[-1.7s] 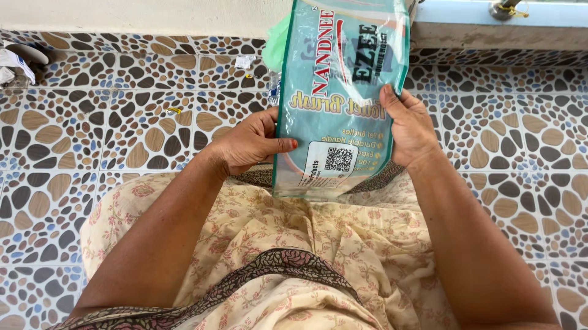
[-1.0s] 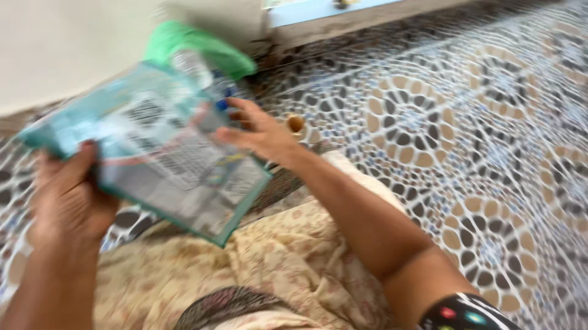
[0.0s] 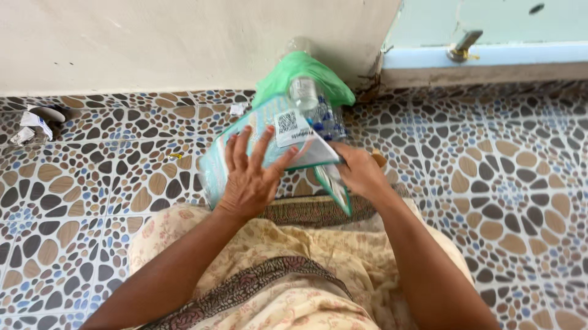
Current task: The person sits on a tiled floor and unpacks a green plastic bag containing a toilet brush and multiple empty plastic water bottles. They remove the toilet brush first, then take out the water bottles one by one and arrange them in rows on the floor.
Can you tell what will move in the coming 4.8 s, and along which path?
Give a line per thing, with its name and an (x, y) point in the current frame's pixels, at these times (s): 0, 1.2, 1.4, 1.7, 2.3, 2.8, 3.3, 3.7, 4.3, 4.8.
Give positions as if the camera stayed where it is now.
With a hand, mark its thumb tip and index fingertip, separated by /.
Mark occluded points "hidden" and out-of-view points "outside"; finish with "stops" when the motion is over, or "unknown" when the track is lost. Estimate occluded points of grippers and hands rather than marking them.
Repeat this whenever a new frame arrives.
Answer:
teal toilet brush package: (271, 142) (302, 57) (295, 65) (295, 65) (288, 68) (295, 91) (300, 246) (307, 250) stops
green plastic bag: (303, 72) (303, 72) (303, 72) (303, 72) (303, 72) (313, 132) (324, 197) hidden hidden hidden
clear bottle with light blue cap: (304, 93) (304, 93) (304, 93) (304, 93) (304, 93) (309, 130) hidden hidden hidden hidden
bunch of clear plastic bottles: (323, 119) (323, 119) (323, 119) (323, 119) (323, 119) (292, 139) (300, 160) (293, 150) (304, 182) (302, 223)
left hand: (268, 166)/(290, 143) (271, 115)/(265, 81) (259, 122)/(247, 80) (258, 127)/(229, 79) (238, 76)/(228, 89) (287, 98)/(268, 98) (290, 222)/(286, 207) (254, 115)/(244, 113) (279, 198)/(268, 177) (289, 234)/(281, 244)
right hand: (338, 161)/(330, 145) (360, 112)/(369, 77) (369, 121)/(387, 85) (366, 113)/(388, 89) (341, 76)/(338, 89) (317, 89)/(321, 102) (325, 242)/(326, 247) (343, 123)/(351, 126) (340, 196)/(333, 169) (347, 225)/(343, 221)

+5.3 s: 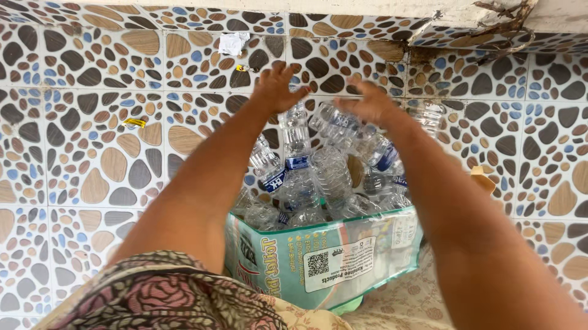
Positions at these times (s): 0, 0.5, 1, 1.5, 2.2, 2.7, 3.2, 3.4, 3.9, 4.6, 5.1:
clear bottle with blue Swat label: (409, 136) (409, 136) (399, 146) (392, 123) (375, 105) (389, 86) stops
clear BK bottle with blue cap: (265, 165) (265, 165) (261, 186) (286, 159) (300, 109) (328, 108) (333, 106) (344, 105) (364, 96) (364, 87) (364, 87)
clear bottle with light blue cap: hidden hidden hidden hidden hidden hidden hidden hidden hidden (266, 166) (307, 128)
bunch of clear plastic bottles: (326, 179) (304, 233) (330, 192) stops
left hand: (312, 92)/(295, 70) (295, 202)/(292, 195) (275, 173)/(248, 135) (299, 172)/(259, 133) (294, 161)/(273, 126) (322, 155)/(307, 115) (339, 151)/(314, 112) (326, 163)/(330, 125) (251, 229)/(284, 204) (251, 168)/(281, 149) (276, 118)/(314, 89)
right hand: (333, 104)/(345, 90) (293, 209)/(299, 183) (383, 158)/(411, 116) (371, 137)/(390, 106) (365, 152)/(379, 122) (376, 133)/(397, 99) (337, 148)/(348, 133) (334, 152)/(360, 132) (354, 139)/(363, 108) (361, 135)/(358, 126) (312, 174)/(324, 137)

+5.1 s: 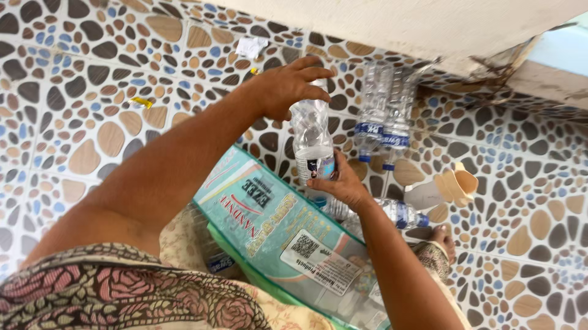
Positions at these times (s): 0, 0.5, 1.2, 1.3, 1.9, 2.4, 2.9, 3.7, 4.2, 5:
clear bottle with light blue cap: (312, 138) (289, 100) (207, 110) (200, 125) stops
clear BK bottle with blue cap: hidden hidden (397, 198) (404, 178) (334, 116) (347, 106) (352, 109) stops
clear BK bottle with green cap: hidden hidden hidden hidden hidden hidden hidden (321, 168) (278, 134) (312, 101)
clear BK bottle with blue cap: hidden hidden hidden hidden hidden hidden hidden hidden (375, 238) (385, 224)
bunch of clear plastic bottles: (367, 213) (367, 213) (367, 213) (367, 213) (367, 213) (367, 213) (413, 235) hidden hidden hidden
left hand: (281, 119)/(328, 98) (302, 134)/(264, 101) (235, 143)/(198, 91) (256, 144)/(228, 88) (310, 166)/(304, 148) (318, 208)/(317, 181) (318, 205)/(313, 180) (300, 171)/(305, 141) (274, 107)/(236, 81) (295, 147)/(292, 108)
right hand: (308, 186)/(326, 148) (340, 153)/(337, 143) (406, 223)/(414, 178) (407, 209)/(420, 167) (307, 163)/(315, 134) (344, 151)/(333, 120) (344, 187)/(354, 183) (353, 222)/(361, 186) (372, 221)/(385, 196) (395, 183)/(429, 180)

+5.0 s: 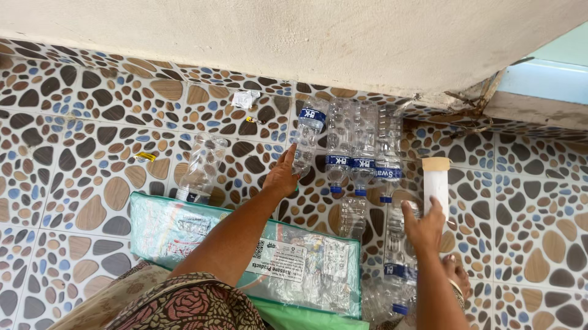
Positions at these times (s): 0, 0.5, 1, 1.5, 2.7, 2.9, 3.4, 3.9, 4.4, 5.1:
clear bottle with blue Swat label: (389, 148) (389, 148) (389, 147) (390, 146) (407, 165) stops
clear BK bottle with blue cap: (398, 248) (408, 227) (380, 154) (265, 137) (284, 157) stops
clear BK bottle with blue cap: (353, 218) (353, 218) (353, 218) (353, 218) (353, 218) (353, 218) (344, 255) outside outside (333, 269)
clear bottle with purple label: hidden hidden hidden hidden hidden hidden (302, 253) outside outside (286, 314)
blue bottle cap: hidden hidden hidden hidden hidden hidden hidden outside outside (418, 315)
left hand: (299, 178)/(292, 142) (302, 184)/(291, 145) (339, 194)/(318, 151) (258, 177)/(242, 160) (269, 209)/(260, 172) (269, 247)/(260, 188) (289, 254)/(277, 215) outside/(328, 256) outside/(291, 300) (246, 263)/(245, 167)
right hand: (403, 204)/(436, 198) (390, 244)/(429, 229) (357, 157)/(398, 145) (382, 179)/(401, 167) (388, 211)/(401, 211) (350, 251)/(381, 227) (333, 281)/(345, 248) outside/(489, 265) outside/(421, 320) outside/(420, 289)

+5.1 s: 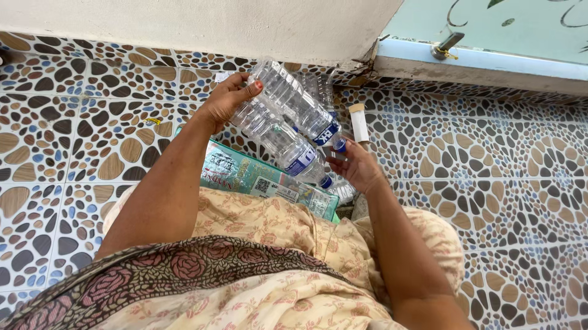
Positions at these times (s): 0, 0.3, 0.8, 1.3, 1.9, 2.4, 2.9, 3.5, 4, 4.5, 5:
clear BK bottle with blue cap: (296, 103) (297, 99) (314, 94) (340, 111) (319, 152) (321, 158) (320, 156) (319, 120) (385, 94) (415, 80) (410, 72)
clear bottle with purple label: (277, 139) (279, 137) (272, 154) (263, 155) (303, 184) (306, 186) (295, 174) (282, 160) (283, 155) (266, 155) (262, 152)
blue bottle cap: (339, 146) (344, 140) (371, 124) (406, 119) (331, 129) (326, 141) (329, 137) (350, 168) (400, 144) (425, 121) hidden
left hand: (264, 84)/(251, 74) (263, 81)/(252, 73) (263, 84)/(254, 75) (276, 106)/(268, 101) (319, 179)/(320, 124) (316, 183)/(318, 144) (308, 182)/(319, 139) (300, 113)/(279, 93) (310, 123)/(287, 87) (286, 133)/(276, 98) (286, 131)/(277, 104)
right hand: (347, 142)/(339, 138) (350, 136)/(344, 131) (378, 121)/(374, 114) (411, 114)/(407, 108) (322, 138)/(324, 132) (323, 154)/(315, 138) (343, 145)/(326, 147) (375, 147)/(352, 143) (412, 119)/(406, 124) (436, 90)/(433, 100) (430, 75)/(432, 91)

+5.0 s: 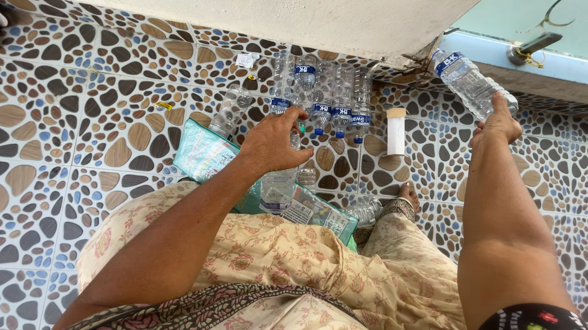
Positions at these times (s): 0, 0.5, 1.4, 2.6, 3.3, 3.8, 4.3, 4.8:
clear BK bottle with blue cap: (470, 84) (474, 78) (474, 68) (476, 60) (431, 89) (484, 112) (304, 114) (324, 166)
clear bottle with purple label: (278, 176) (280, 177) (281, 174) (283, 173) (285, 172) (281, 174) (298, 199) hidden
left hand: (309, 155)/(302, 118) (308, 154)/(302, 120) (307, 157)/(302, 123) (309, 158)/(305, 124) (307, 139)/(295, 111) (297, 139)/(289, 110) (316, 157)/(300, 115) (307, 195)/(304, 142)
right hand: (499, 93)/(496, 112) (495, 81)/(510, 94) (488, 67)/(524, 74) (479, 67)/(522, 67) (487, 109)/(473, 113) (515, 122)/(529, 140) (350, 174)/(357, 144) (348, 204)/(373, 154)

